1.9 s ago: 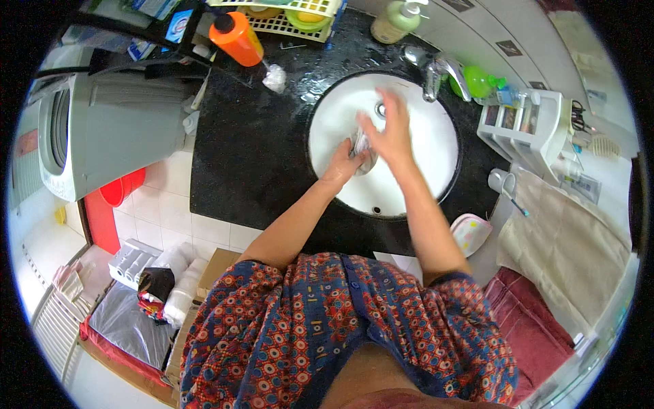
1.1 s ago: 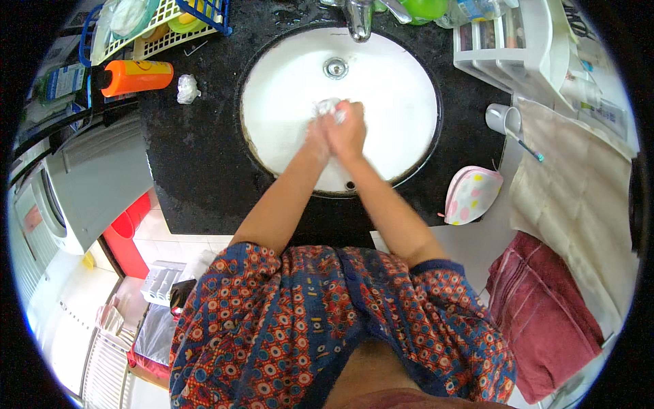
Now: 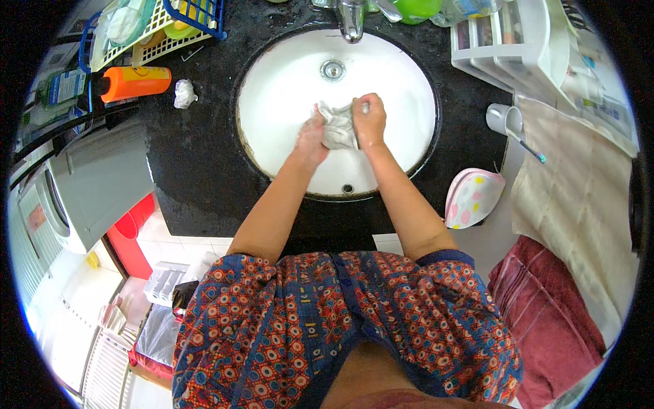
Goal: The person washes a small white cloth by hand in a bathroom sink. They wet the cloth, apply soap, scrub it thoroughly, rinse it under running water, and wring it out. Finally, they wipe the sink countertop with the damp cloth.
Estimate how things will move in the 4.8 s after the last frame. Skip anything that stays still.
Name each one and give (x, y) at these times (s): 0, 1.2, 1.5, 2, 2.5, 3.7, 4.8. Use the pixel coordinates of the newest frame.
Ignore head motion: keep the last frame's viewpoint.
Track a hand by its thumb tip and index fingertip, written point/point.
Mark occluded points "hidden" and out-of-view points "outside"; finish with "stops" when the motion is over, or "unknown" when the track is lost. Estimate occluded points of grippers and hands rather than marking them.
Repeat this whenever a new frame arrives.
small white cloth: (338, 126) (311, 119) (310, 120) (331, 127) (341, 120) (298, 122) (308, 124)
left hand: (319, 107)/(332, 107) (317, 104)/(331, 107) (306, 98)/(324, 108) (318, 100)/(328, 108) (288, 115)/(278, 96) (317, 111)/(321, 107) (303, 108)/(317, 105)
right hand: (355, 104)/(361, 103) (318, 116)/(326, 115) (295, 133)/(308, 129) (337, 102)/(343, 97) (405, 119)/(415, 110) (283, 138)/(289, 126) (304, 121)/(311, 115)

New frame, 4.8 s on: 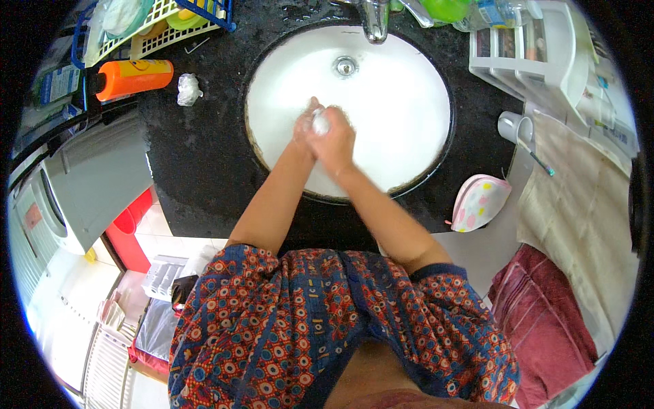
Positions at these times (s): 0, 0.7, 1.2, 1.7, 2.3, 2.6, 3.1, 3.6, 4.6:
small white cloth: (320, 123) (320, 124) (347, 118) (347, 117) (350, 118) (351, 115) (375, 133) (373, 130) (310, 133)
left hand: (314, 104)/(328, 102) (310, 105)/(323, 111) (316, 96)/(328, 98) (351, 130)/(342, 134) (365, 147)/(366, 145) (356, 144)/(361, 130) (362, 132)/(357, 124) (348, 121)/(337, 113) (307, 110)/(320, 106)
right hand: (317, 119)/(325, 114) (311, 126)/(322, 119) (368, 100)/(369, 101) (357, 127)/(357, 129) (367, 128)/(364, 128) (363, 130)/(371, 127) (398, 125)/(388, 115) (399, 120)/(399, 108) (298, 154)/(306, 139)

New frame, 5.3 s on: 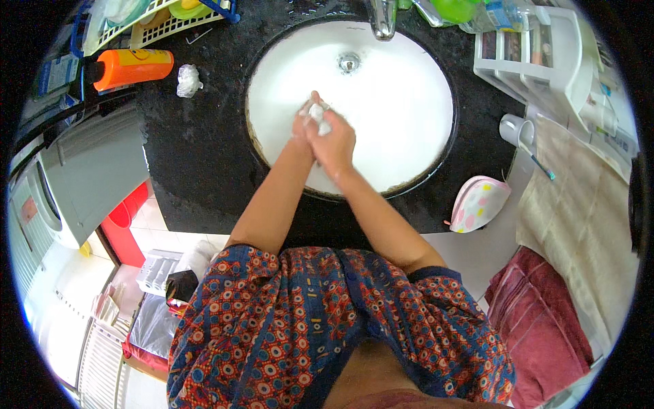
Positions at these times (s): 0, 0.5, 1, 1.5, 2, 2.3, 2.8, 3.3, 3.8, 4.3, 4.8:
small white cloth: (318, 117) (340, 121) (340, 124) (322, 123) (321, 124) (322, 123) (322, 107) (354, 77) (373, 72) (336, 63) (351, 56)
chrome faucet lever: (426, 9) (426, 9) (426, 9) (426, 9) (426, 9) (426, 9) (426, 9) (425, 1) outside stops
left hand: (326, 100)/(325, 96) (327, 106)/(344, 104) (343, 114)/(340, 106) (333, 120)/(334, 109) (329, 116)/(327, 120) (333, 115)/(327, 116) (326, 92)/(318, 89) (367, 67)/(356, 63) (391, 59)/(383, 46) (338, 68)/(321, 45) (284, 95)/(286, 87)
right hand: (309, 123)/(321, 113) (340, 99)/(346, 102) (345, 120)/(353, 109) (326, 137)/(340, 129) (321, 141)/(332, 133) (324, 137)/(333, 132) (437, 26)/(408, 40) outside/(418, 6) (397, 66)/(389, 70) (329, 41)/(325, 48) (357, 35)/(354, 34)

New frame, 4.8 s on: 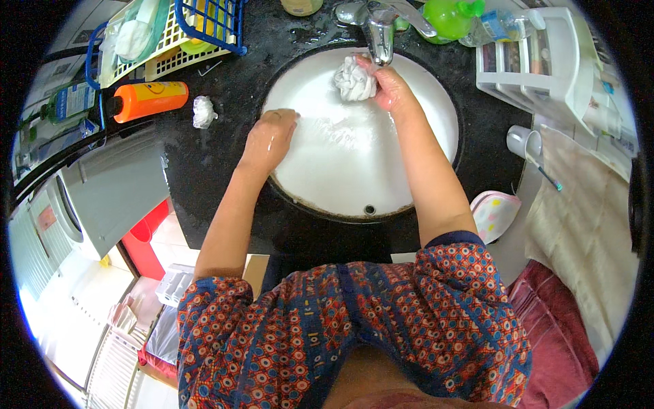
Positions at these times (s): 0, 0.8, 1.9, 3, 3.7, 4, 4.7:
small white cloth: (355, 80) (348, 163) (364, 73) (331, 130) (357, 90) (358, 89) (350, 103)
left hand: (293, 124)/(294, 115) (293, 138)/(288, 136) (294, 139)/(289, 137) (321, 99)/(340, 102) (317, 91)/(301, 84) (326, 98)/(324, 102) (337, 93)/(348, 90)
right hand: (358, 59)/(356, 57) (353, 177)/(343, 163) (371, 55)/(371, 54) (332, 132)/(331, 119) (394, 96)/(413, 80) (378, 100)/(383, 82) (350, 85)/(356, 92)

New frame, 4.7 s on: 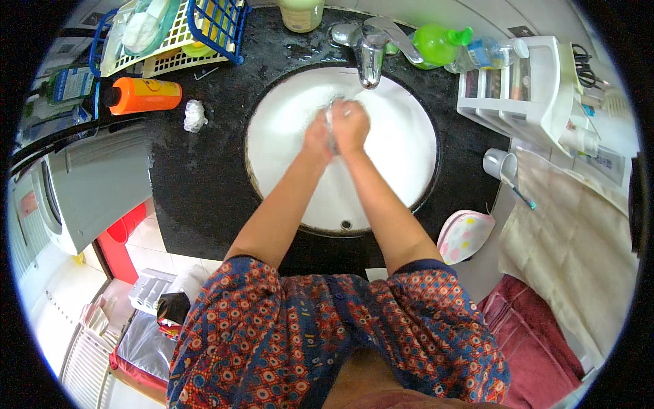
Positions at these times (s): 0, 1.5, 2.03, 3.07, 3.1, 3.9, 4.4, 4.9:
small white cloth: (333, 121) (328, 110) (299, 129) (335, 129) (338, 127) (341, 128) (333, 117) (331, 125)
left hand: (321, 109)/(332, 108) (301, 121)/(294, 122) (305, 106)/(319, 106) (297, 118)/(294, 108) (297, 117)/(289, 103) (282, 131)/(299, 124) (303, 122)/(288, 113) (318, 109)/(333, 113)
right hand: (335, 103)/(339, 110) (335, 89)/(337, 91) (301, 139)/(310, 133) (388, 121)/(395, 121) (397, 119)/(404, 119) (374, 154)/(386, 152) (358, 138)/(363, 117) (331, 115)/(340, 118)

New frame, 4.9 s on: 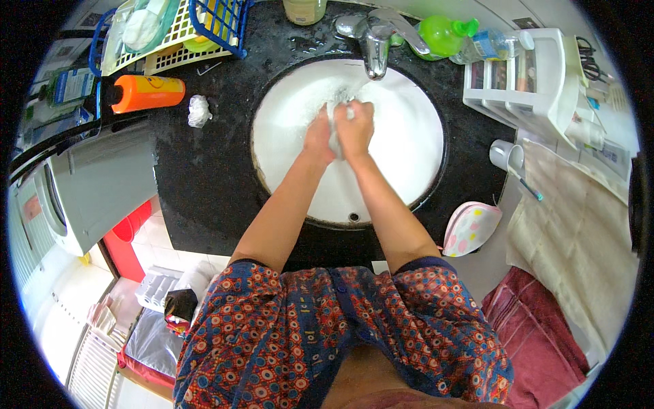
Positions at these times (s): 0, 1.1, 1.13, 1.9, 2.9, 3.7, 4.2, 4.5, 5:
small white cloth: (336, 118) (297, 135) (305, 119) (336, 103) (350, 95) (381, 162) (362, 177) (350, 161) (342, 165)
left hand: (322, 102)/(337, 105) (304, 98)/(322, 101) (309, 98)/(326, 101) (319, 117)/(306, 91) (337, 89)/(336, 71) (346, 81)/(343, 55) (369, 139)/(369, 140) (354, 139)/(353, 136) (344, 147)/(346, 145)
right hand: (336, 107)/(345, 110) (293, 149)/(302, 127) (307, 132)/(319, 115) (364, 118)/(367, 107) (363, 76)/(344, 74) (396, 163)/(366, 144) (357, 178)/(351, 182) (335, 176)/(346, 175) (333, 185)/(347, 176)

